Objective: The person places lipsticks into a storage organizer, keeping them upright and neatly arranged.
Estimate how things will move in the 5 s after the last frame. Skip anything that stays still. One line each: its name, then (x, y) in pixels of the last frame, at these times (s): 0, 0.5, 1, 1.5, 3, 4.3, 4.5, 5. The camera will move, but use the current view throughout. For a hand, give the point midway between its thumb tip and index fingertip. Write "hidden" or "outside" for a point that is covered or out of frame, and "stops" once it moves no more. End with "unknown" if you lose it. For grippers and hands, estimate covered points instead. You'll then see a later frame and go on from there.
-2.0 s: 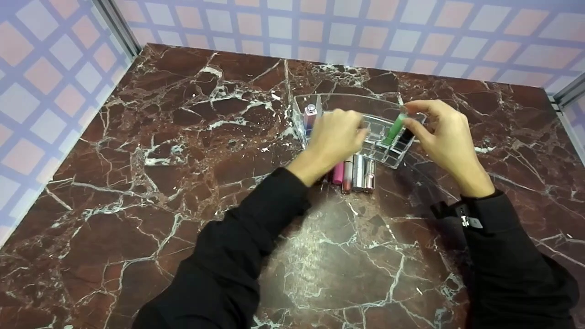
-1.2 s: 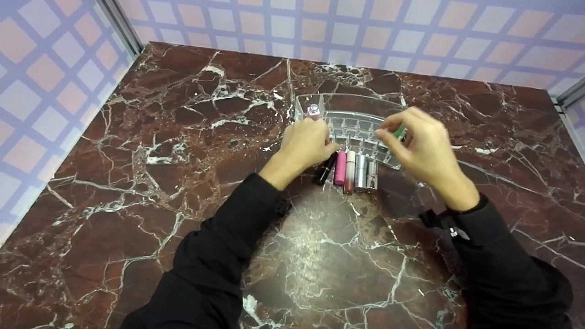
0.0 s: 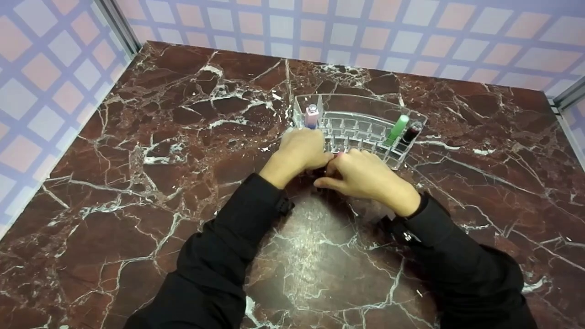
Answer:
black lipstick tube: (320, 172) (321, 172) (321, 173) (322, 173) (323, 169) (333, 128) (339, 122) (341, 112)
left hand: (320, 153) (317, 156) (323, 157) (319, 159) (320, 151) (328, 122) (336, 119) (345, 105)
right hand: (321, 182) (324, 183) (323, 184) (322, 185) (325, 179) (329, 145) (333, 133) (334, 122)

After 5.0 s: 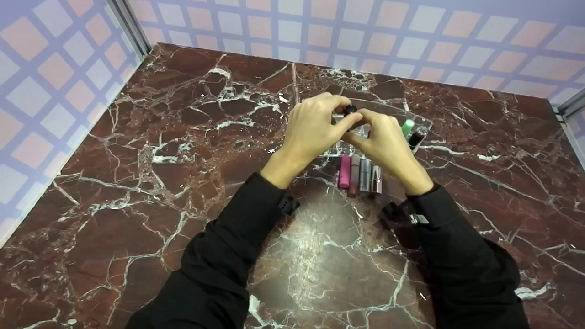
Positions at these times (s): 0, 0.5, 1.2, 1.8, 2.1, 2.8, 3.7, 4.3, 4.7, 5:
black lipstick tube: (348, 115) (344, 104) (340, 109) (336, 112) (335, 112) (336, 113) (334, 113) hidden hidden hidden
left hand: (352, 108) (345, 96) (342, 102) (338, 106) (337, 106) (336, 106) (334, 106) (337, 99) (351, 106) (357, 119)
right hand: (340, 125) (334, 115) (332, 118) (332, 122) (332, 124) (332, 124) (331, 123) (344, 123) (357, 134) (361, 142)

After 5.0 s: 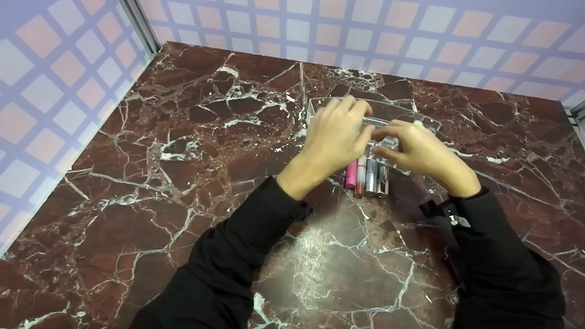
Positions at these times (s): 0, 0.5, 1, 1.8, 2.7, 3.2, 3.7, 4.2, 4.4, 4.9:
clear-capped metallic lipstick: (384, 180) (384, 180) (384, 180) (385, 180) (388, 181) (390, 178) (388, 170) (386, 150) (387, 146) (387, 140)
left hand: (365, 119) (374, 155) (375, 190) (376, 191) (375, 191) (376, 189) (376, 183) (368, 162) (368, 157) (370, 151)
right hand: (368, 142) (382, 159) (385, 166) (383, 169) (383, 170) (386, 167) (386, 162) (389, 142) (391, 134) (391, 129)

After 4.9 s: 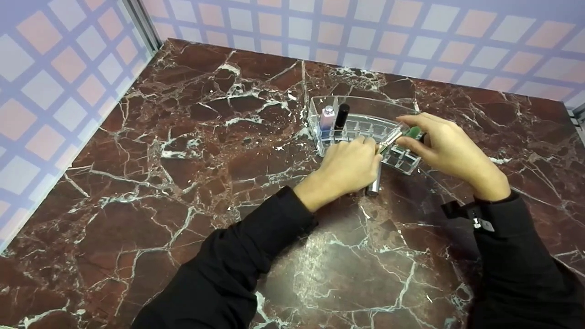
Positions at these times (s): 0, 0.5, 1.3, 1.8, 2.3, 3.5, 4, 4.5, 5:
clear-capped metallic lipstick: (389, 140) (389, 141) (393, 133) (397, 128) (398, 124) (396, 125) stops
left hand: (372, 150) (373, 156) (377, 145) (385, 138) (389, 125) stops
right hand: (394, 128) (392, 127) (397, 121) (402, 114) (402, 112) (397, 116) stops

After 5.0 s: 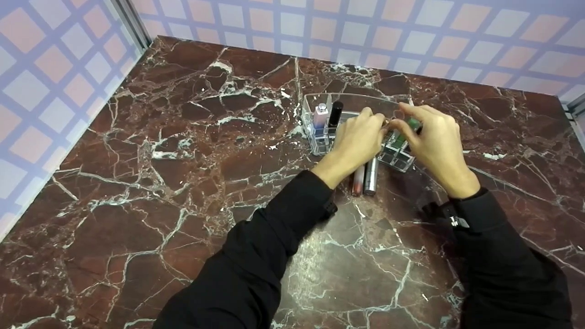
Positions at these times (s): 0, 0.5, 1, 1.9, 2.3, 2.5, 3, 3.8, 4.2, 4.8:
left hand: (380, 124) (378, 126) (366, 128) (344, 139) (343, 144) (343, 146) (336, 156) (335, 160) (339, 155) (341, 148)
right hand: (391, 111) (394, 110) (396, 111) (375, 132) (349, 164) (340, 176) (340, 181) (342, 183) (342, 181) (345, 177)

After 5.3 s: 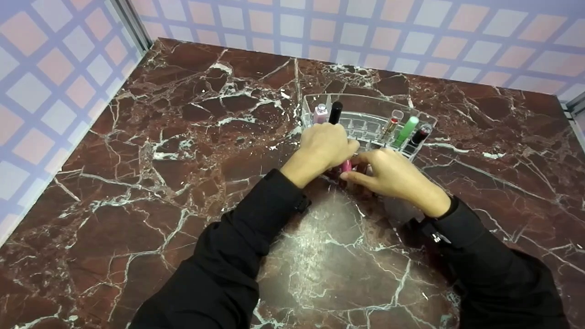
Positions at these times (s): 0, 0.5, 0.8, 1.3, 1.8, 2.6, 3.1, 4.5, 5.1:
bright pink lipstick tube: (346, 164) (347, 163) (348, 159) (350, 156) (351, 154) (362, 114) (359, 105) (353, 111) (350, 111)
silver lipstick tube: hidden hidden hidden (401, 199) (415, 204) (465, 213) (502, 219) hidden hidden
left hand: (343, 143) (344, 143) (346, 145) (347, 142) (346, 136) (356, 117) (356, 103) (350, 111) (346, 113)
right hand: (342, 169) (342, 170) (343, 168) (346, 166) (349, 162) (358, 135) (351, 119) (349, 120) (346, 122)

